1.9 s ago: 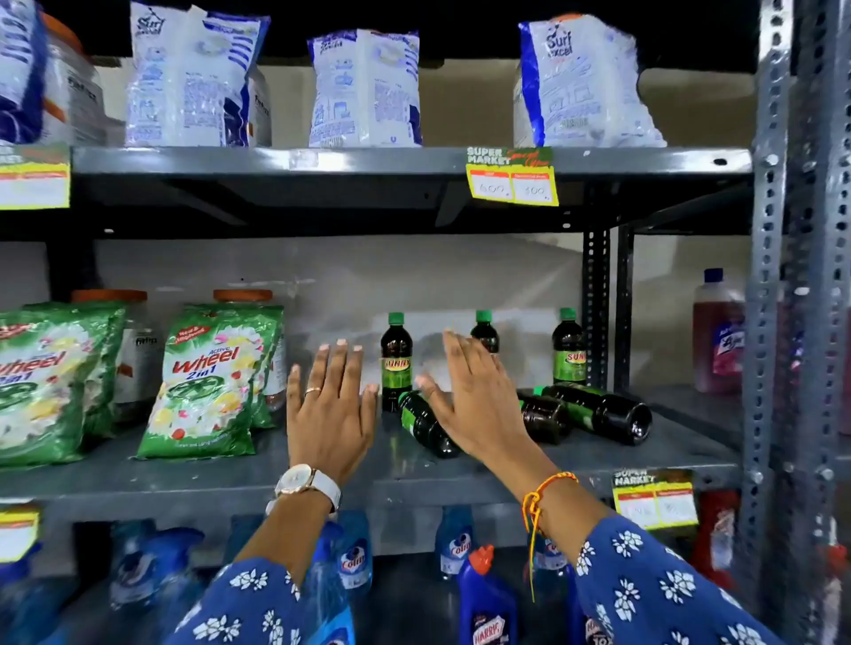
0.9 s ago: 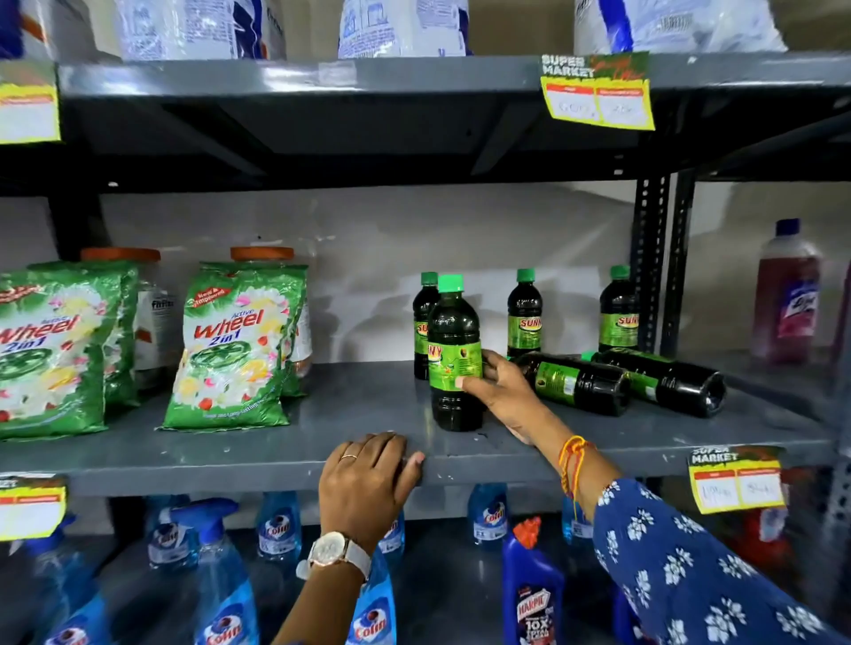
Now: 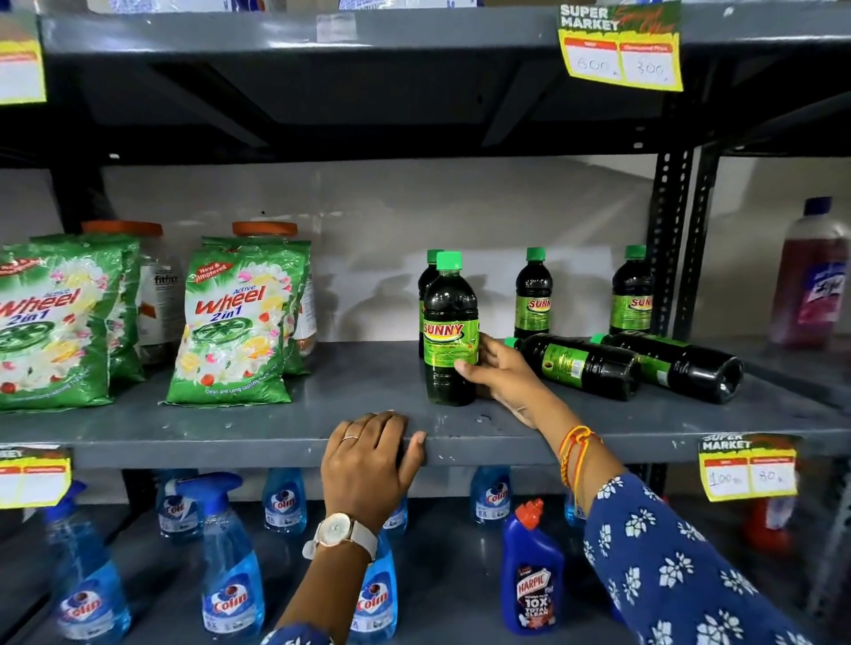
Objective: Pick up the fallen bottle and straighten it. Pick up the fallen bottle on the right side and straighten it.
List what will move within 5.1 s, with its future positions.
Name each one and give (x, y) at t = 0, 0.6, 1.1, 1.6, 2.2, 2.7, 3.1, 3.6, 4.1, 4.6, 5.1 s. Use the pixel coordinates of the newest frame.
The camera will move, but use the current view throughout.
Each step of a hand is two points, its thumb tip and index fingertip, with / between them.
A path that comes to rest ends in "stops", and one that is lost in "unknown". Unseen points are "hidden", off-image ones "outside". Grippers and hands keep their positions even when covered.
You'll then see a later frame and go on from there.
dark Sunny bottle with green cap and label: (451, 332) (453, 344) (454, 345) (461, 348) stops
dark Sunny bottle with green cap and label: (578, 364) (578, 364) (578, 364) (578, 364) (570, 334) (580, 330) (574, 328) (574, 328) (613, 344) (626, 345) (629, 345)
left hand: (414, 429)/(398, 425) (417, 428)/(398, 429) (415, 431)/(398, 431) (435, 437)/(411, 411) (580, 426)/(551, 426) (575, 428)/(551, 423) (574, 424)/(552, 421) (591, 434)/(548, 422) (613, 451)/(545, 429) (613, 452)/(545, 429) (790, 450)/(736, 417)
right hand: (451, 373)/(454, 345) (456, 399)/(468, 360) (461, 402)/(468, 365) (478, 382)/(485, 346) (562, 346)/(568, 336) (556, 368)/(584, 334) (556, 362)/(581, 339) (557, 374)/(566, 348) (593, 400)/(593, 368) (599, 401)/(605, 370) (679, 328)/(691, 312)

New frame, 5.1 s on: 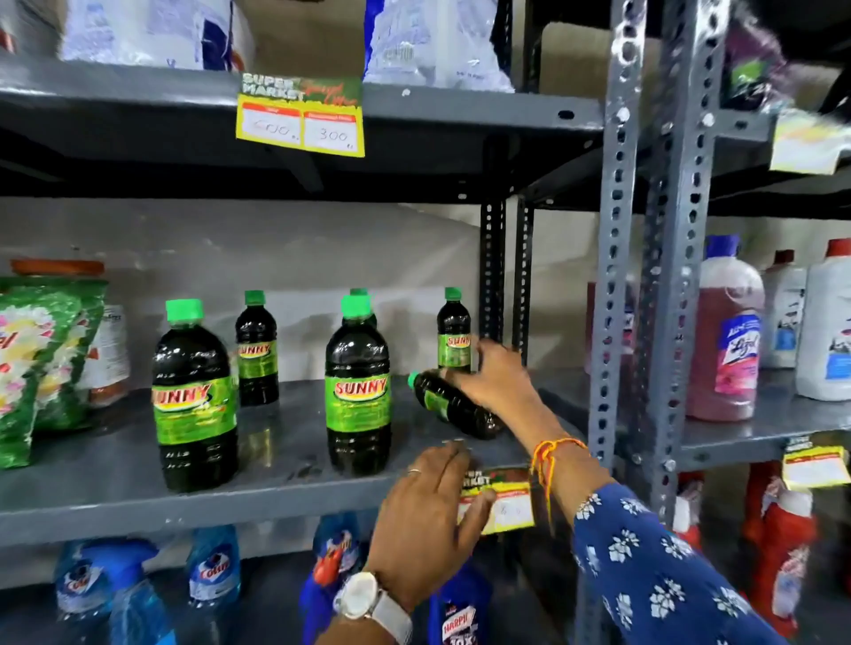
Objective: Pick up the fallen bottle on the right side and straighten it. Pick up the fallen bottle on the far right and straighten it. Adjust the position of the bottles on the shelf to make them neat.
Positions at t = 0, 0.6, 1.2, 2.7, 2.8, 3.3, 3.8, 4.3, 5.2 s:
dark Sunny bottle with green cap and label: (456, 404) (481, 366) (478, 367) (473, 371) (476, 374) stops
left hand: (489, 487)/(468, 455) (465, 437)/(456, 451) (453, 438)/(447, 473) (455, 439)/(443, 474) (455, 440)/(442, 477) (455, 437)/(442, 479) (417, 453)/(412, 418) (238, 433)/(129, 398) (238, 437)/(161, 412)
right hand: (441, 369)/(464, 352) (471, 378)/(479, 380) (453, 412)/(492, 373) (467, 425)/(480, 396) (471, 428)/(484, 398) (480, 435)/(487, 403) (489, 413)/(518, 369) (309, 445)/(375, 392) (311, 452)/(373, 404)

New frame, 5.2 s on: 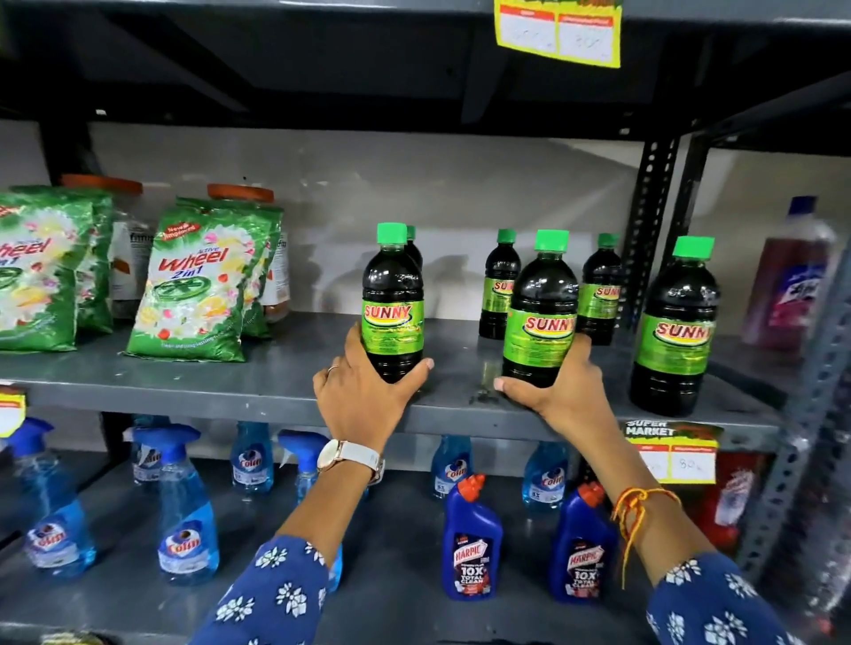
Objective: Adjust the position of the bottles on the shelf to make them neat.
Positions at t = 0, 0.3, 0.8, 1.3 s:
left hand: (428, 358)/(358, 328) (503, 363)/(423, 313) (571, 385)/(497, 371) (569, 384)/(504, 380)
right hand: (494, 380)/(551, 343) (618, 339)/(719, 294) (640, 412)/(651, 358) (643, 409)/(660, 353)

